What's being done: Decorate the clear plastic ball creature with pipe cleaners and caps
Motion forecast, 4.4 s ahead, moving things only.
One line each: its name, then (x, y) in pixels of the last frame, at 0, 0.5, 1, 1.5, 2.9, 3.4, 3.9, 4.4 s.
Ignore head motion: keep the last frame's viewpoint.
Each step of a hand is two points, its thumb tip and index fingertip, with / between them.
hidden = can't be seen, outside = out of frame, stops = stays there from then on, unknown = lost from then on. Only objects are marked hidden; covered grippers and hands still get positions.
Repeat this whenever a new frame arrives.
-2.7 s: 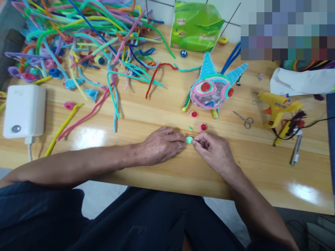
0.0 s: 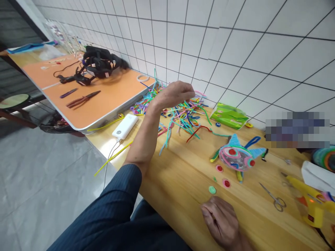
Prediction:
red round cap: hidden hidden hidden hidden hidden hidden (222, 113) (273, 193)
left hand: (193, 95)/(192, 100) (198, 97)/(198, 102) (215, 119)/(212, 122) (220, 130)/(217, 132) (166, 107)/(166, 106) (170, 92)/(171, 90) (221, 111)/(225, 112) (282, 202)/(267, 188)
right hand: (207, 205)/(202, 214) (205, 204)/(199, 213) (202, 208)/(198, 215) (201, 206)/(198, 214) (200, 203)/(198, 214) (200, 204)/(196, 214) (204, 205)/(203, 212) (267, 203)/(283, 201)

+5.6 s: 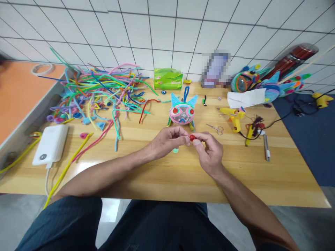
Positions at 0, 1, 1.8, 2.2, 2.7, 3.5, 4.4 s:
red round cap: (192, 138) (189, 139) (190, 141) (174, 135) (169, 145) stops
yellow hot glue gun: (234, 117) (234, 117) (234, 117) (234, 117) (235, 115) (216, 134) (198, 144)
left hand: (193, 140)/(187, 142) (191, 139)/(186, 139) (192, 143)/(184, 143) (177, 140)/(172, 136) (162, 141)/(165, 142) (168, 146)/(170, 145) (172, 152)/(171, 153)
right hand: (194, 140)/(192, 136) (190, 141)/(187, 136) (191, 142)/(184, 139) (226, 128)/(227, 129) (232, 126)/(237, 122) (205, 141)/(213, 139) (203, 147)/(200, 142)

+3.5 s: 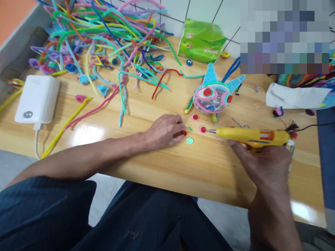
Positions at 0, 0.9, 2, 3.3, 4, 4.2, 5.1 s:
yellow hot glue gun: (252, 137) (222, 142) (219, 142) (219, 142) (221, 141) (220, 141) outside
left hand: (182, 135)/(183, 133) (185, 143)/(183, 142) (186, 145)/(183, 145) (185, 147)/(184, 144) (185, 147)/(184, 144) (185, 147)/(184, 144) (182, 136)/(185, 131)
right hand: (231, 139)/(240, 139) (223, 145)/(222, 139) (223, 145)/(220, 139) (222, 144)/(220, 141) (223, 144)/(220, 140) (223, 145)/(220, 140) (293, 135)/(298, 136)

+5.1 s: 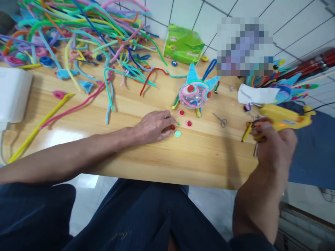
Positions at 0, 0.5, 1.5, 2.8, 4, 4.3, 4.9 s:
red round cap: (173, 127) (174, 129) (183, 134) (181, 136) (175, 138) (174, 141) (180, 139)
yellow hot glue gun: (283, 119) (262, 118) (240, 117) stops
left hand: (171, 130)/(173, 126) (170, 129)/(171, 129) (181, 135)/(180, 135) (180, 135)/(179, 141) (171, 125)/(172, 128) (171, 125)/(171, 129) (179, 139)/(173, 142)

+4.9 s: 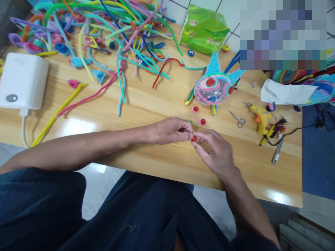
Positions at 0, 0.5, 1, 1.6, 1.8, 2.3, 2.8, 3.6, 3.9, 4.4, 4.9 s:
red round cap: (194, 138) (200, 131) (192, 132) (192, 132) (191, 132) (191, 132) (191, 132) (189, 131) (188, 131) (194, 132) (194, 134)
left hand: (191, 137)/(185, 140) (184, 131)/(184, 131) (187, 132)/(186, 130) (188, 132)/(184, 131) (188, 132)/(185, 131) (188, 133)/(185, 131) (191, 134)/(189, 132) (191, 136)/(190, 128) (189, 133)/(187, 131) (193, 135)/(195, 131) (192, 137)/(197, 133)
right hand: (195, 141)/(191, 135) (201, 133)/(198, 130) (194, 133)/(191, 131) (194, 134)/(191, 129) (194, 133)/(191, 132) (194, 133)/(192, 132) (200, 133)/(198, 131) (201, 133)/(197, 131) (201, 133)/(197, 132) (198, 133)/(196, 130) (194, 136)/(196, 138)

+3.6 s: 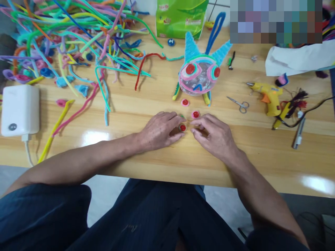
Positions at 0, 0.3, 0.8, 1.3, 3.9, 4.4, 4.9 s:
red round cap: (183, 128) (182, 128) (185, 128) (185, 130) (217, 112) stops
yellow hot glue gun: (271, 97) (271, 97) (271, 97) (271, 97) (278, 90) (312, 68) (284, 82)
left hand: (184, 132)/(183, 124) (183, 130)/(181, 127) (183, 132)/(185, 127) (183, 135)/(188, 129) (196, 97)/(194, 70) (199, 95)/(194, 67) (198, 96)/(194, 65)
right hand: (194, 128)/(190, 127) (194, 128)/(190, 128) (188, 129)/(186, 126) (183, 133)/(188, 134) (274, 94)/(277, 104) (275, 82)/(273, 85) (252, 93)/(247, 90)

